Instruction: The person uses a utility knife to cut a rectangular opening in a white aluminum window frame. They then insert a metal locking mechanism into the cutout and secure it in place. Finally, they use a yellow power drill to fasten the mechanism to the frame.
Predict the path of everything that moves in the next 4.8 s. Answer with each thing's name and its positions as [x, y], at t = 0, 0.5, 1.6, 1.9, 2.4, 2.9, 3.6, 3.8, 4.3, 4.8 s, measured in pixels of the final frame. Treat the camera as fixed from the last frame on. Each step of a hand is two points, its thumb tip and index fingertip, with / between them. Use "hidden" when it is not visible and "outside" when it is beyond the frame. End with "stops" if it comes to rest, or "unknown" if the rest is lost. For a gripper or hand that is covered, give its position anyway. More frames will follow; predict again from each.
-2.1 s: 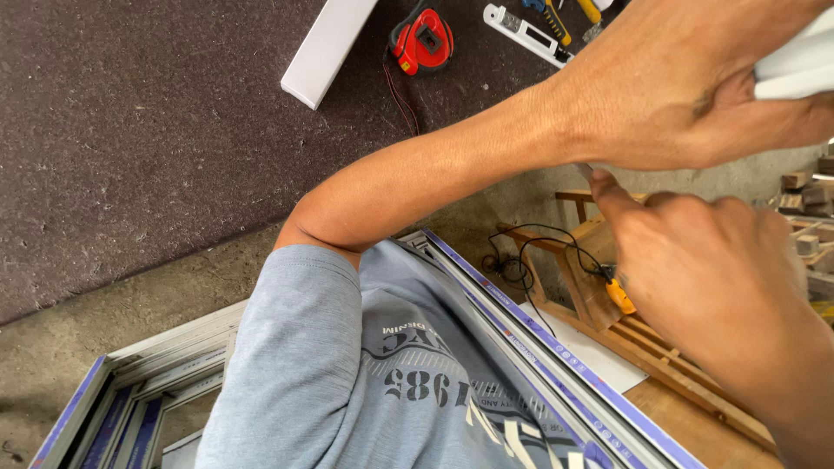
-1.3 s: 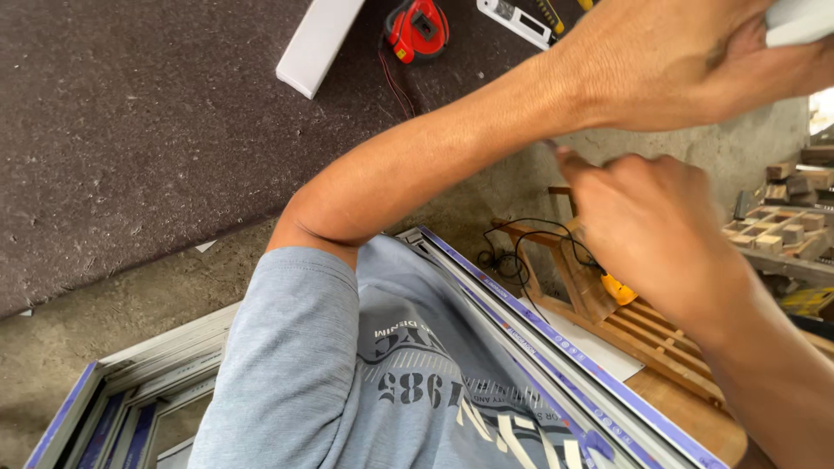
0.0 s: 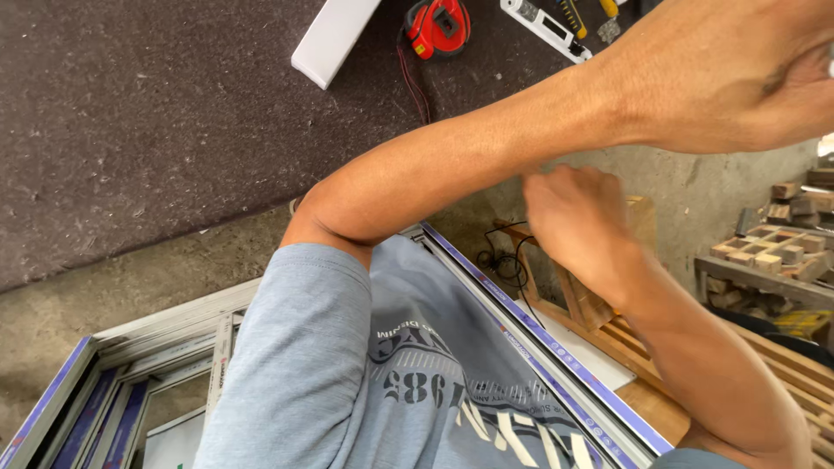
white aluminum window frame with purple film: hidden hidden [644, 120] [653, 92] [556, 56] [619, 80] [803, 59] [808, 50] [759, 98] [825, 44]
thin metal file: hidden hidden [513, 160] [507, 143] [485, 163] [483, 165] [499, 171] [512, 168] [539, 155] [542, 166]
left hand: outside [832, 75]/[829, 53] [733, 54]/[716, 62] [689, 27]/[664, 39] outside [605, 54]/[613, 15] [801, 97]/[796, 24] [812, 91]/[783, 22] [806, 73]/[769, 22] [826, 92]/[815, 2]
right hand: [555, 193]/[553, 190] [557, 195]/[556, 197] [509, 189]/[509, 177] [510, 183]/[494, 182] [487, 192]/[476, 193] [488, 189]/[475, 188] [504, 198]/[487, 202] [520, 200]/[504, 199] [542, 174]/[530, 169] [548, 184]/[532, 181]

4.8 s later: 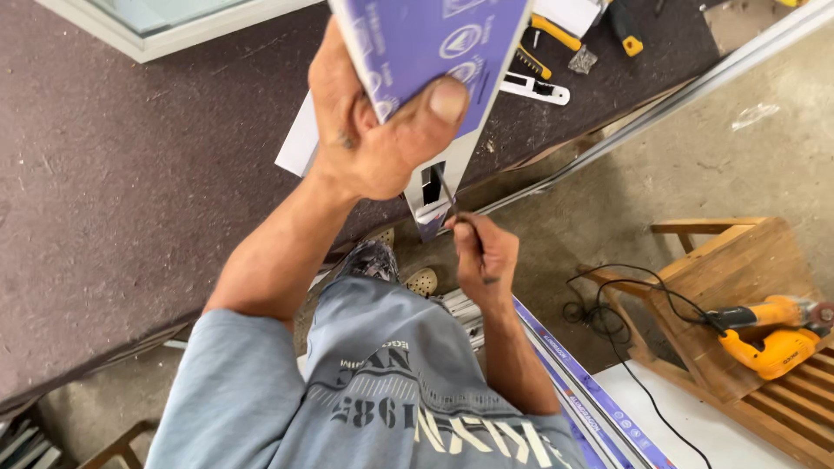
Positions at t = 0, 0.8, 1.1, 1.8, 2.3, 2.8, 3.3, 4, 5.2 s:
white aluminum window frame with purple film: [443, 59] [449, 61] [438, 73] [456, 127] [445, 72] [446, 64] [447, 60] [448, 62] [418, 82]
thin metal file: [451, 201] [455, 202] [467, 192] [449, 217] [457, 214] [464, 203] [461, 188] [455, 200] [509, 222]
left hand: [456, 100]/[427, 28] [472, 95]/[456, 49] [470, 79]/[458, 80] [472, 73]/[471, 63] [479, 76]/[463, 72] [481, 71]/[469, 77] [488, 76]/[466, 61] [468, 110]/[461, 41] [456, 105]/[421, 65]
right hand: [457, 217]/[450, 216] [462, 219]/[456, 220] [476, 215]/[466, 215] [452, 233]/[450, 227] [460, 229]/[452, 225] [468, 223]/[460, 221] [470, 208]/[460, 206] [463, 220]/[466, 201] [477, 244]/[479, 216]

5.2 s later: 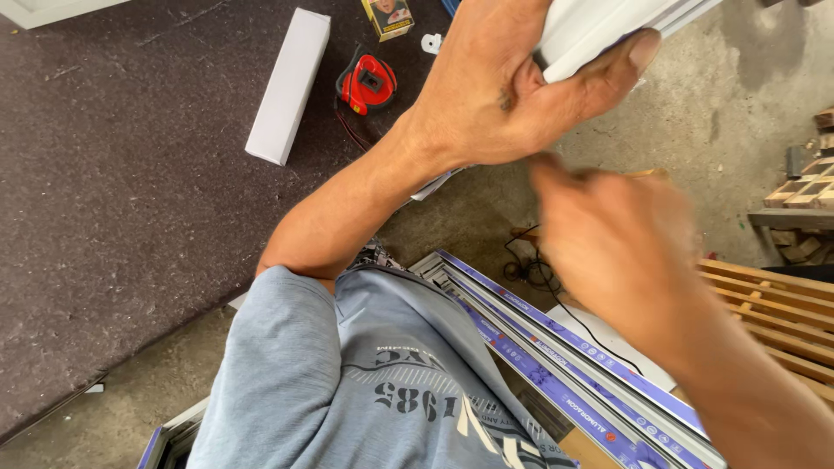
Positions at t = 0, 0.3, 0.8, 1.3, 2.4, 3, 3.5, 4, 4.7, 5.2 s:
white aluminum window frame with purple film: [606, 29] [631, 8] [632, 4] [622, 22] [448, 163] [469, 88] [444, 82] [445, 80] [551, 44] [628, 16]
thin metal file: [580, 173] [554, 165] [508, 163] [451, 171] [469, 185] [490, 176] [452, 198] [432, 178] [459, 178] [526, 146]
left hand: [642, 51]/[627, 10] [651, 40]/outside [657, 43]/outside [633, 48]/[678, 17] [571, 67]/[598, 50] [394, 61]/[394, 18] [377, 67]/[364, 11] [392, 78]/[378, 8] [568, 35]/[555, 18] [639, 53]/outside
right hand: [550, 197]/[543, 172] [533, 182]/[522, 154] [543, 179]/[538, 166] [487, 177]/[494, 180] [468, 200]/[475, 203] [485, 201]/[488, 196] [449, 222]/[446, 213] [432, 214]/[435, 203] [457, 210]/[460, 199] [509, 188]/[499, 178]

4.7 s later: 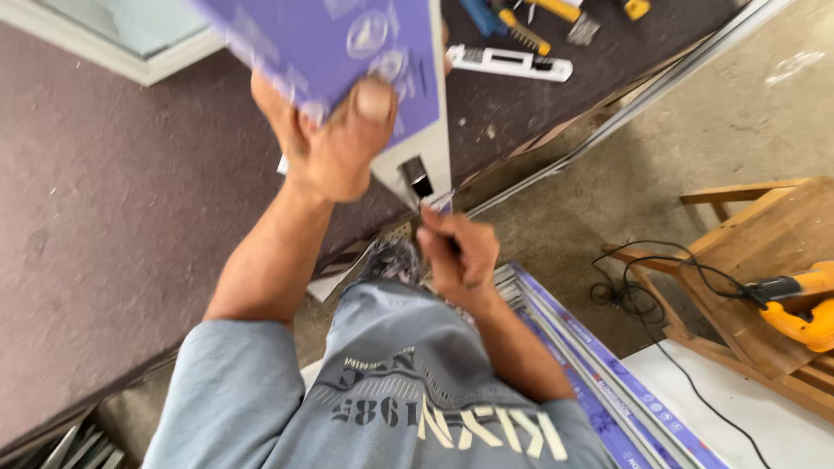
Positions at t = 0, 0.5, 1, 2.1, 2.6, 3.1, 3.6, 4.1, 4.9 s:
white aluminum window frame with purple film: [397, 85] [422, 58] [457, 60] [388, 80] [351, 101] [377, 122] [397, 107] [399, 99] [430, 106]
thin metal file: [417, 202] [510, 165] hidden [402, 97] stops
white window lock mechanism: [508, 63] [508, 63] [580, 64] [491, 142] [476, 162] [495, 137] [476, 131] [496, 145] [482, 172]
left hand: [400, 77]/[409, 56] [416, 98]/[430, 30] [482, 163]/[447, 106] [407, 199]/[346, 123] [390, 185]/[330, 123] [396, 178]/[358, 127] [405, 184]/[365, 133] [399, 183]/[369, 139] [409, 197]/[366, 173]
right hand: [430, 232]/[428, 221] [510, 207]/[501, 197] [516, 64]/[530, 50] [408, 194]/[421, 198] [398, 177]/[414, 182] [421, 177]/[434, 174] [425, 177]/[432, 179] [412, 192]/[427, 182] [425, 199]/[430, 189]

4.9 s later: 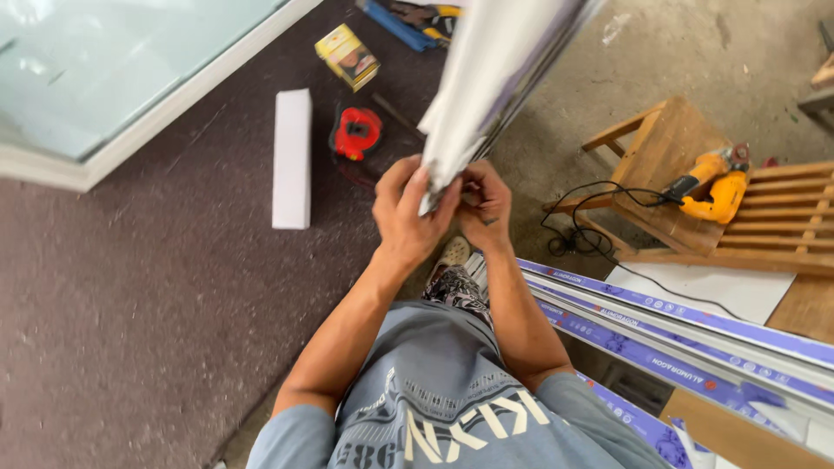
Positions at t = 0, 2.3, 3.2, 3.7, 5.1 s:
white aluminum window frame with purple film: [489, 85] [431, 159] [442, 144] stops
white window lock mechanism: [472, 159] [524, 138] [543, 125] [555, 111] [554, 105]
yellow pencil: hidden outside [584, 128] stops
left hand: [456, 182]/[427, 167] [523, 156]/[539, 134] [536, 146]/[564, 115] [548, 134]/[578, 98] [544, 127]/[575, 92]
right hand: [449, 189]/[455, 177] outside [586, 131]/[575, 122] [582, 126]/[575, 118] [580, 126]/[572, 121]

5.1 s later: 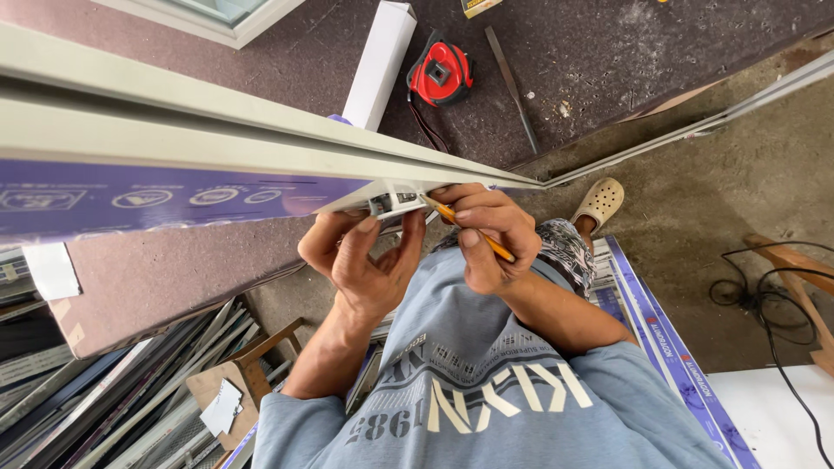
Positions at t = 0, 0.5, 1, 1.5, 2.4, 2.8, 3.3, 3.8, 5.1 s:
white aluminum window frame with purple film: [287, 169] [287, 169] [287, 169] [287, 169] [287, 169] [287, 169] [287, 169] [287, 169] [203, 261]
thin metal file: [512, 89] [512, 89] [512, 89] [512, 89] [512, 89] [512, 89] [512, 89] hidden [428, 216]
white window lock mechanism: [396, 201] [411, 198] [409, 202] [404, 206] [399, 206] [396, 209] [356, 276] [406, 110] [152, 436]
yellow pencil: [469, 228] [476, 226] [474, 232] [465, 232] [460, 234] [458, 233] [458, 245] [512, 64] hidden
left hand: [415, 208]/[366, 222] [415, 206]/[365, 218] [418, 214]/[365, 227] [415, 219]/[357, 232] [415, 217]/[364, 232] [418, 217]/[367, 229] [424, 258]/[391, 280] [327, 287]/[272, 284] [88, 436]/[72, 349]
right hand: [468, 227]/[462, 214] [477, 227]/[472, 214] [472, 235]/[469, 219] [461, 236]/[462, 220] [454, 237]/[454, 220] [456, 230]/[454, 215] [426, 248]/[444, 243] [490, 84]/[494, 41] [359, 322]/[354, 299]

